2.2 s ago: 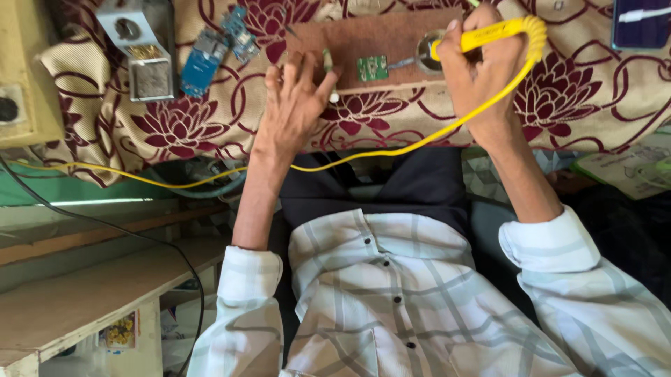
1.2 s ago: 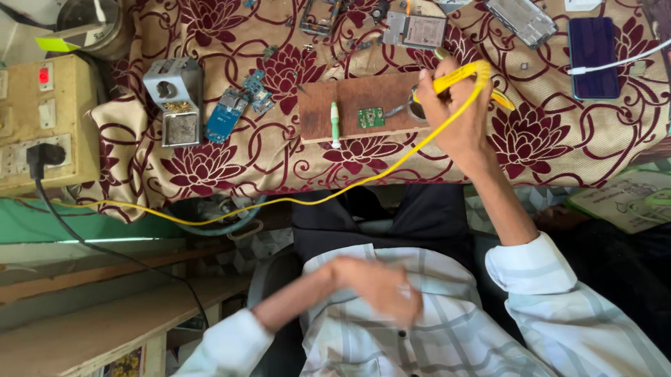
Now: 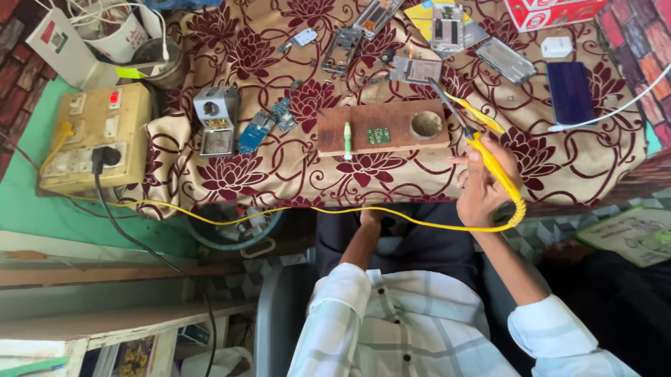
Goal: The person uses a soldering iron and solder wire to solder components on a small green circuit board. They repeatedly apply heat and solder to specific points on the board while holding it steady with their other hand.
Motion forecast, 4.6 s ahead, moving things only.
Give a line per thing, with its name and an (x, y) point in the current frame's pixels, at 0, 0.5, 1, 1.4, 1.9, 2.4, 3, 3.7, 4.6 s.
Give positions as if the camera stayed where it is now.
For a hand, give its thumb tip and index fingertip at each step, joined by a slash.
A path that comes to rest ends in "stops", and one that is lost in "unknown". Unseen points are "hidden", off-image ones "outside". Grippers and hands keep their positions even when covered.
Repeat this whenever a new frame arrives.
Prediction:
yellow soldering iron: (478, 147) (493, 140) (463, 151) (444, 168) (464, 169) (479, 139) (504, 145) (502, 129) (503, 131)
left hand: (395, 193)/(390, 176) (377, 196)/(377, 174) (392, 207)/(391, 189) (397, 200)/(395, 182) (399, 203)/(396, 186) (400, 237)/(396, 220) (392, 225)/(396, 185) (364, 166)/(379, 147) (369, 142)/(368, 110)
right hand: (475, 155)/(486, 139) (494, 152)/(507, 133) (465, 160)/(472, 147) (445, 175)/(448, 159) (460, 174)/(468, 161) (473, 144)/(478, 128) (504, 157)/(516, 144) (510, 140)/(517, 125) (510, 142)/(515, 130)

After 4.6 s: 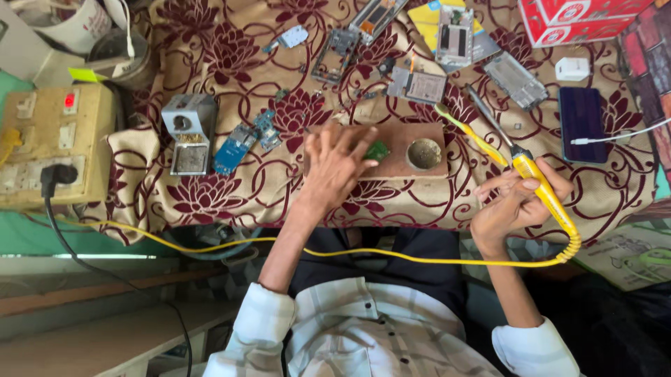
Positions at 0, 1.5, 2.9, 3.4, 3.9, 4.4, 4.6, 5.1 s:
yellow soldering iron: (526, 169) (489, 187) (449, 181) (438, 198) (452, 189) (441, 184) stops
green screwdriver with white cap: (345, 161) (345, 161) (298, 156) (320, 149) (316, 151) (308, 152) (313, 149) (318, 150)
left hand: (371, 163)/(372, 128) (335, 189)/(329, 163) (320, 150)/(329, 148) (323, 151)/(328, 148) (325, 153)/(329, 149) (329, 156)/(331, 151) stops
right hand: (535, 184)/(540, 166) (502, 184)/(499, 183) (453, 187)/(454, 169) (436, 205)/(440, 189) (461, 195)/(458, 179) (451, 188)/(445, 175) stops

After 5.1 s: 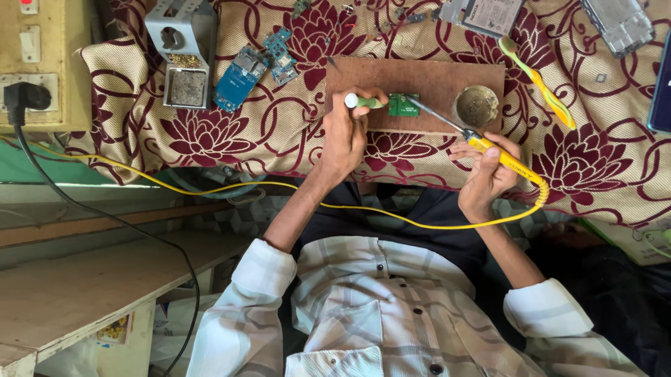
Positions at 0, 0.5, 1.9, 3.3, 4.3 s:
yellow soldering iron: (482, 146) (479, 145) (468, 114) (465, 57) (488, 139)
right hand: (494, 149)/(490, 134) (487, 148)/(489, 140) (469, 103)/(479, 125) (479, 59)/(499, 49) (496, 152)/(501, 134)

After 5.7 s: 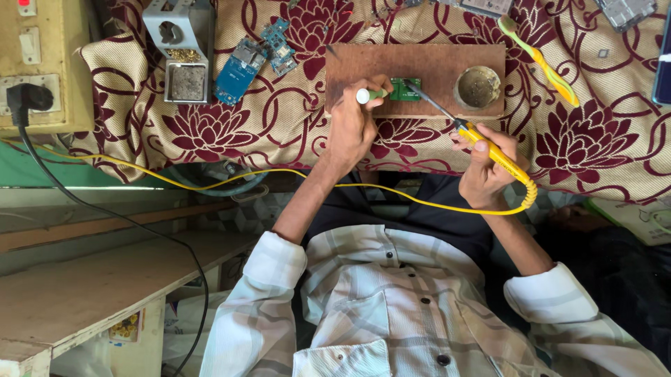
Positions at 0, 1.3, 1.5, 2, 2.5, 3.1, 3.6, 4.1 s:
yellow soldering iron: (472, 135) (459, 63) (452, 60) (441, 27) (456, 37) (454, 29) (530, 97) (554, 123)
right hand: (477, 141)/(481, 127) (466, 48)/(475, 76) (457, 58)/(459, 67) (438, 34)/(449, 28) (441, 34)/(462, 19) (435, 35)/(447, 22) (567, 95)/(549, 103) (585, 117)/(572, 127)

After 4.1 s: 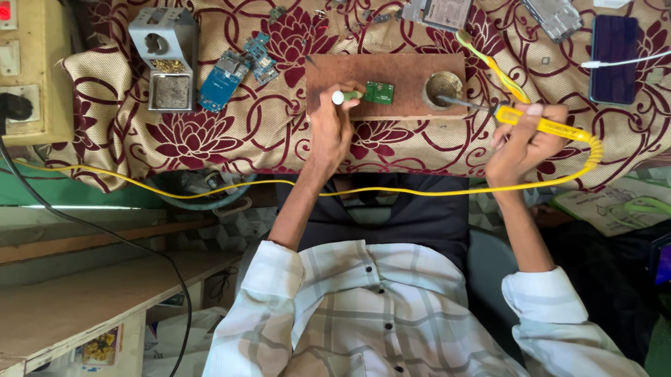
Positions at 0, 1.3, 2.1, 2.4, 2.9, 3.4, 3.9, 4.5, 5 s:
yellow soldering iron: (511, 115) (490, 138) (502, 141) (493, 145) (494, 143) (482, 138) (472, 121) (470, 125) (468, 125)
green screwdriver with white cap: (351, 95) (372, 80) (399, 83) (397, 88) (366, 86) (352, 87) (355, 94) (348, 99) (350, 100)
small green circuit board: (380, 92) (380, 88) (407, 95) (408, 96) (385, 89) stops
left hand: (343, 103)/(346, 90) (366, 83)/(367, 72) (394, 84)/(396, 73) (391, 94)/(393, 79) (363, 89)/(362, 77) (345, 88)/(344, 78) (349, 97)/(349, 85) (345, 102)/(346, 90) (345, 104)/(346, 92)
right hand: (535, 108)/(526, 118) (504, 155)/(507, 139) (516, 160)/(515, 143) (507, 164)/(509, 143) (502, 171)/(510, 146) (503, 152)/(489, 127) (499, 123)/(479, 117) stops

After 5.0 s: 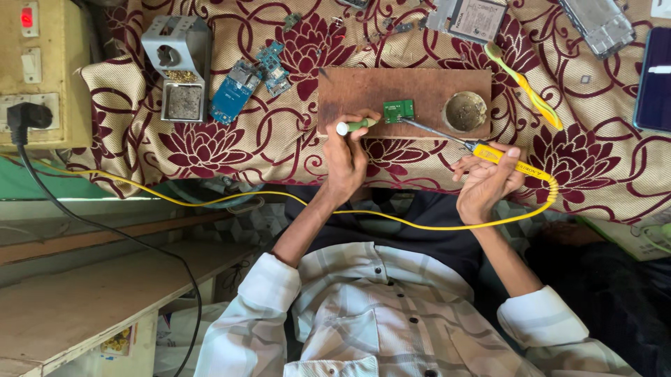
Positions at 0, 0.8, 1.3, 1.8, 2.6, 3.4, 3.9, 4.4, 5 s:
yellow soldering iron: (486, 153) (486, 154) (484, 156) (485, 154) (491, 157) (479, 168) (477, 161) (484, 157) (486, 156)
right hand: (520, 155)/(496, 145) (519, 154)/(497, 148) (513, 153)/(495, 152) (513, 154)/(493, 151) (516, 161)/(499, 153) (489, 180)/(494, 164) (496, 170)/(491, 155) (508, 164)/(497, 151) (511, 161)/(498, 152)

